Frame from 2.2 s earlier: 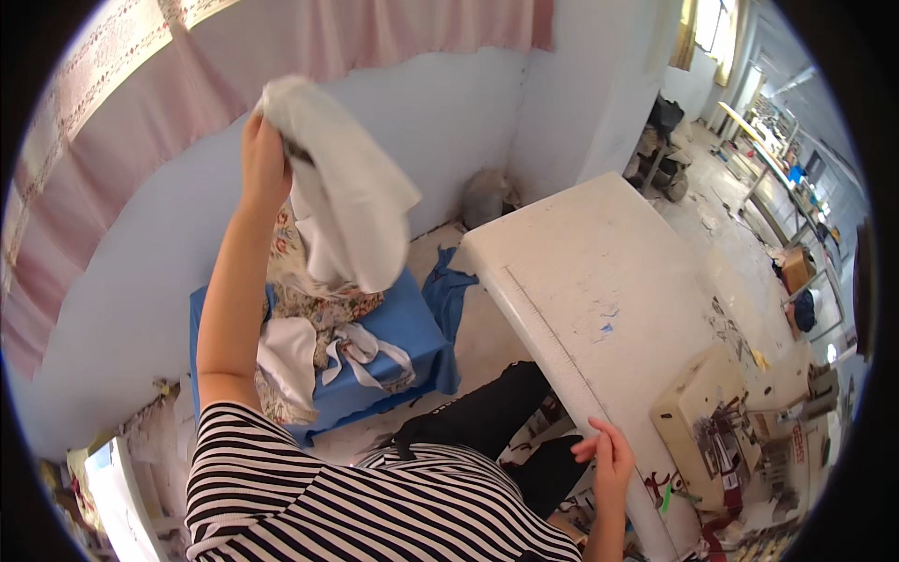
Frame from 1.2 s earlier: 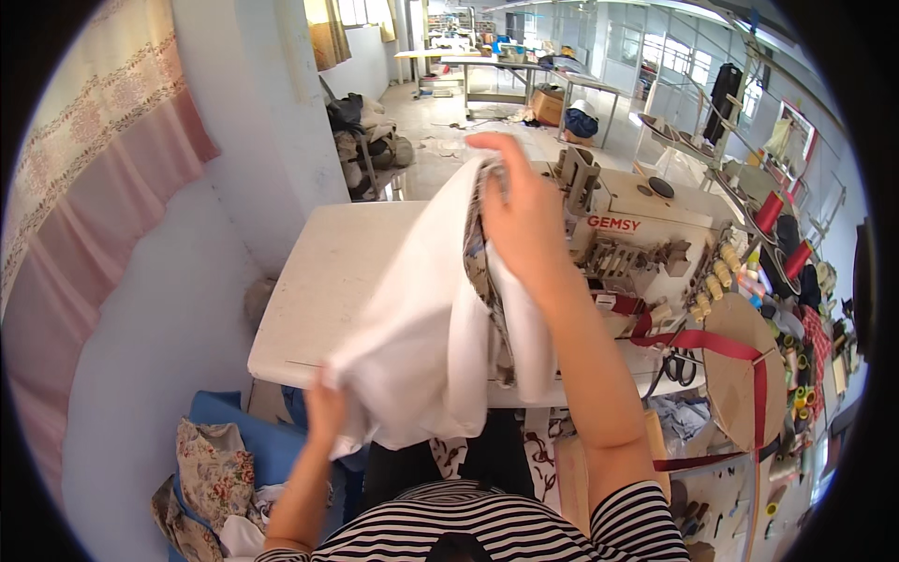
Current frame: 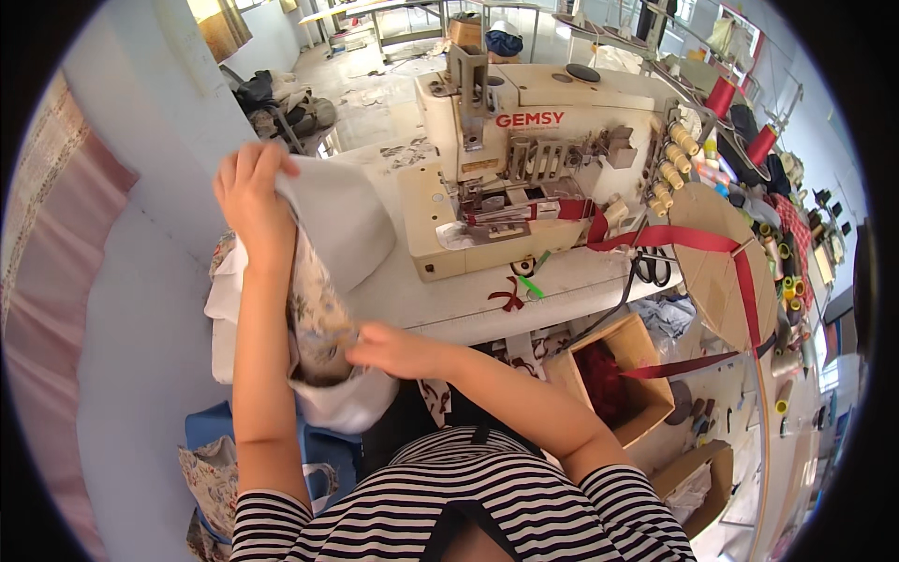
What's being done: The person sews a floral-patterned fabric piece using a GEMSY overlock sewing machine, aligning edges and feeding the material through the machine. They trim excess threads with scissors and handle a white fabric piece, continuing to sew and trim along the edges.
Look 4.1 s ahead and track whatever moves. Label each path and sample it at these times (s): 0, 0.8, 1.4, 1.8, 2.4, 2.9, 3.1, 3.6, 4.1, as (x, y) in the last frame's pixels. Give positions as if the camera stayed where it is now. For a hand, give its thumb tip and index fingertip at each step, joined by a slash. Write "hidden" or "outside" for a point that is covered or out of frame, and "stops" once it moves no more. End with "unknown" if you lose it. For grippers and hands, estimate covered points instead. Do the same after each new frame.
white-lined floral fabric garment: (323, 274) (400, 246) (401, 256) (374, 238) (381, 233) (381, 229) (384, 227) (417, 245) (397, 223)
left hand: (275, 179)/(288, 172) (422, 257)/(434, 238) (431, 234)/(432, 217) (435, 237)/(439, 228) (450, 243)/(453, 231) (451, 233)/(451, 225) (449, 231)/(451, 224) (443, 229)/(444, 221) (425, 252)/(427, 227)
right hand: (360, 355)/(341, 347) (704, 254)/(704, 240) (769, 308)/(777, 301) (454, 291)/(456, 277) (473, 258)/(465, 269) (489, 258)/(477, 269) (491, 261)/(479, 272) (479, 272)/(487, 282) (479, 301)/(462, 304)

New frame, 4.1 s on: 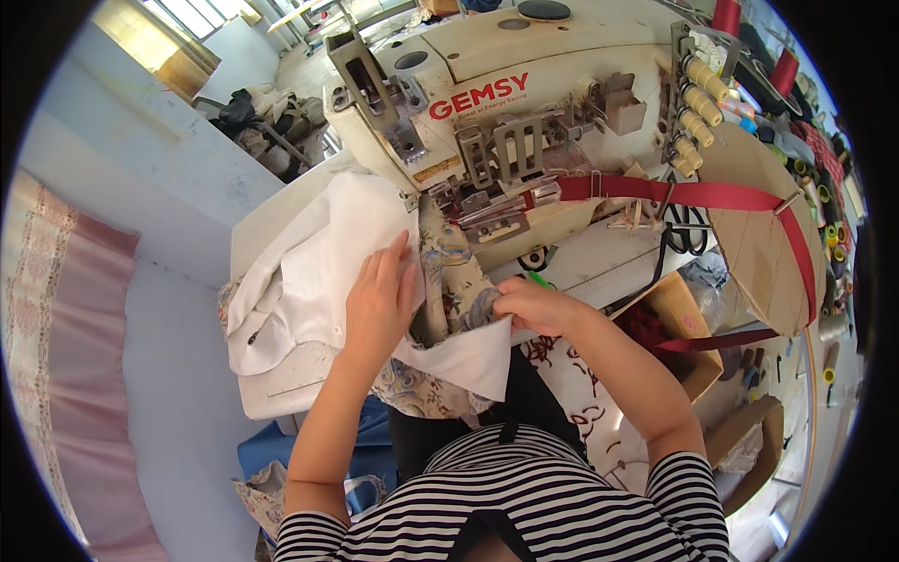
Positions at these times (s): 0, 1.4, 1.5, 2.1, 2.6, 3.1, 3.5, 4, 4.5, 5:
white-lined floral fabric garment: (344, 281) (328, 265) (327, 263) (339, 291) (308, 297) (315, 296) (336, 286) stops
large black scissors: (683, 230) (683, 230) (683, 230) (683, 230) (683, 230) (683, 230) (683, 230) (676, 226) (625, 364) (549, 343)
left hand: (414, 270)/(411, 242) (418, 272)/(411, 263) (415, 279)/(406, 272) (421, 262)/(421, 242) (367, 287)/(361, 230) (381, 302)/(373, 249) (386, 330)/(382, 282) (481, 324)/(482, 284) (485, 312)/(482, 264) (485, 321)/(475, 265)
right hand: (490, 307)/(473, 311) (467, 273)/(446, 277) (467, 275)/(447, 280) (482, 318)/(457, 304) (476, 289)/(457, 276) (478, 289)/(458, 273) (506, 304)/(503, 302) (668, 224)/(680, 216) (610, 372)/(623, 354) (570, 347)/(577, 320)

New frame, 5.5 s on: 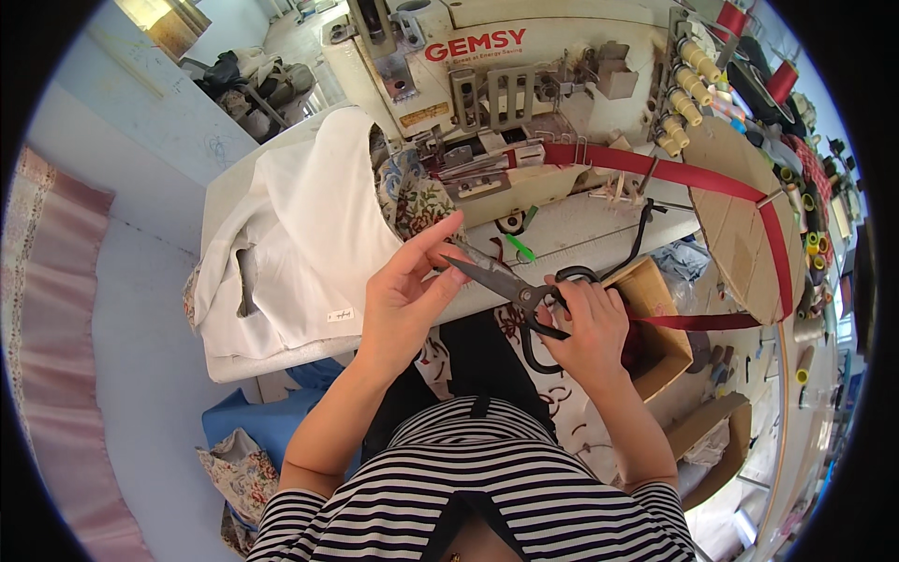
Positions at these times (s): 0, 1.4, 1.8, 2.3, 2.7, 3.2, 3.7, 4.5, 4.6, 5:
large black scissors: (528, 296) (601, 307) (548, 311) (529, 308) (529, 307) (564, 301) (605, 313) (534, 315) stops
left hand: (462, 273)/(457, 219) (454, 273)/(458, 218) (461, 279)/(462, 222) (467, 285)/(462, 228) (468, 285)/(462, 229) (462, 276)/(464, 229) (461, 274)/(470, 235) (463, 295)/(448, 221) stops
right hand: (549, 308)/(558, 281) (594, 333)/(607, 313) (551, 335)/(565, 305) (546, 322)/(559, 298) (545, 319)/(558, 292) (560, 329)/(578, 310) (593, 347)/(613, 319) (560, 326)/(569, 301) stops

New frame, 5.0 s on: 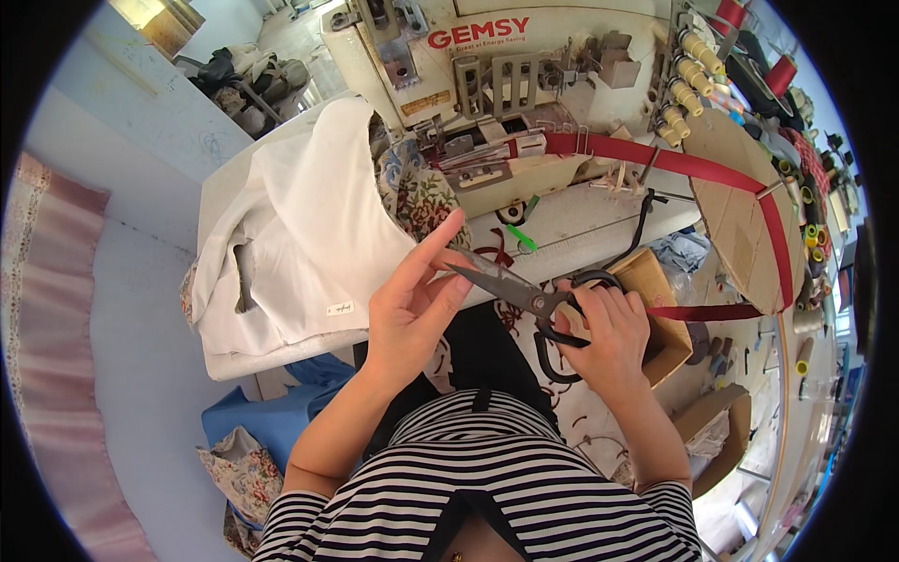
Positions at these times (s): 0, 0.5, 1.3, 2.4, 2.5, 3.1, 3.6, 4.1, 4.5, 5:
large black scissors: (541, 303) (572, 295) (570, 318) (539, 311) (540, 311) (541, 310) (542, 310) (668, 281) (654, 198) (664, 200)
left hand: (466, 284)/(454, 216) (467, 276)/(458, 216) (455, 283)/(455, 218) (476, 291)/(468, 226) (476, 291)/(468, 226) (474, 292)/(467, 229) (474, 289)/(466, 227) (443, 309)/(457, 287) (417, 325)/(451, 309) outside/(702, 521)
right hand: (566, 316)/(574, 288) (571, 330)/(584, 297) (576, 342)/(586, 312) (562, 321)/(570, 294) (563, 320)/(571, 295) (561, 318)/(571, 295) (562, 320)/(568, 298) (656, 288)/(670, 290) (648, 197)/(665, 192) (659, 220)/(674, 202)

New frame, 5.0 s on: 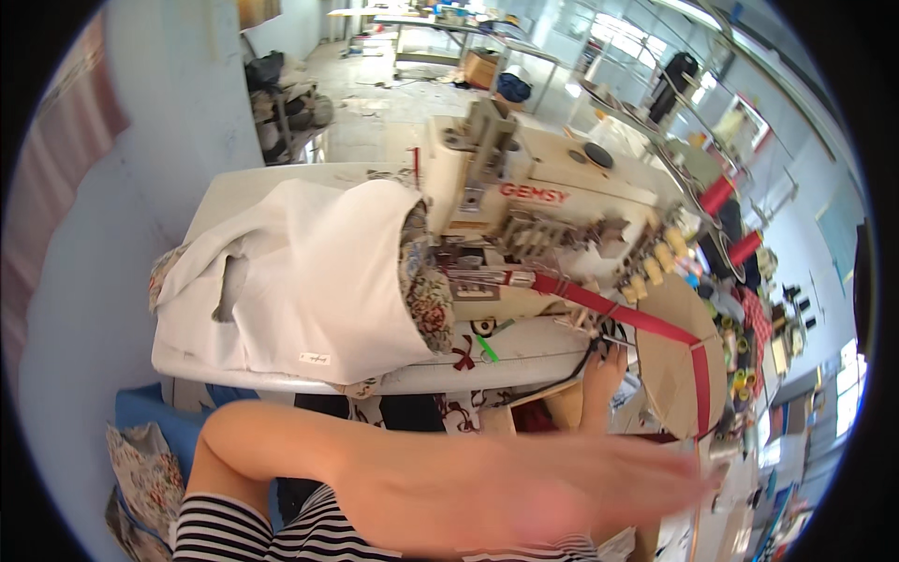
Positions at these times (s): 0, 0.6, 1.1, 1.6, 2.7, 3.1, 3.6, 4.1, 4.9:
white-lined floral fabric garment: (306, 281) (306, 281) (306, 281) (306, 281) (314, 291) (314, 294) (320, 287) (320, 306) (323, 310)
red binding tape: (639, 319) (639, 319) (672, 330) (640, 324) stops
left hand: (517, 537)/(641, 500) (153, 561)/outside (313, 391)/(351, 389) (346, 422)/(369, 414) (426, 344)/(439, 331) (401, 292)/(408, 267) (390, 271)/(385, 262) (416, 330)/(428, 314) (418, 412)/(407, 377)
right hand: (598, 354)/(615, 341) (606, 399)/(611, 381) (605, 318)/(614, 293) (571, 316)/(583, 295) (409, 336)/(402, 336) (434, 347)/(421, 356) (429, 326)/(415, 332) (429, 362)/(413, 351) (417, 353)/(399, 346)

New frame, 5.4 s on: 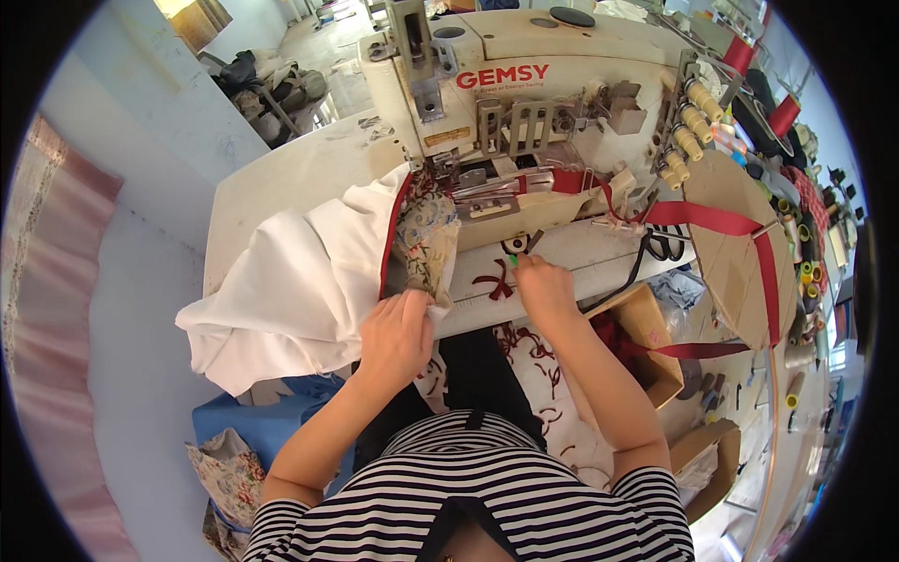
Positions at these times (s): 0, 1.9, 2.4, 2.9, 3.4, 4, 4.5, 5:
green thread snips: (514, 261) (482, 242) (473, 238) (476, 236) (474, 235) (466, 229) (472, 226) (487, 238)
left hand: (428, 320)/(428, 299) (464, 294)/(464, 281) (460, 295)/(465, 281) (464, 290)/(470, 276) (460, 272)/(460, 266) (462, 272)/(461, 262) stops
right hand: (517, 277)/(523, 264) (485, 254)/(481, 227) (475, 246)/(472, 218) (477, 247)/(472, 216) (479, 248)/(474, 218) (475, 243)/(471, 218) (480, 237)/(474, 211) (483, 241)/(478, 215)

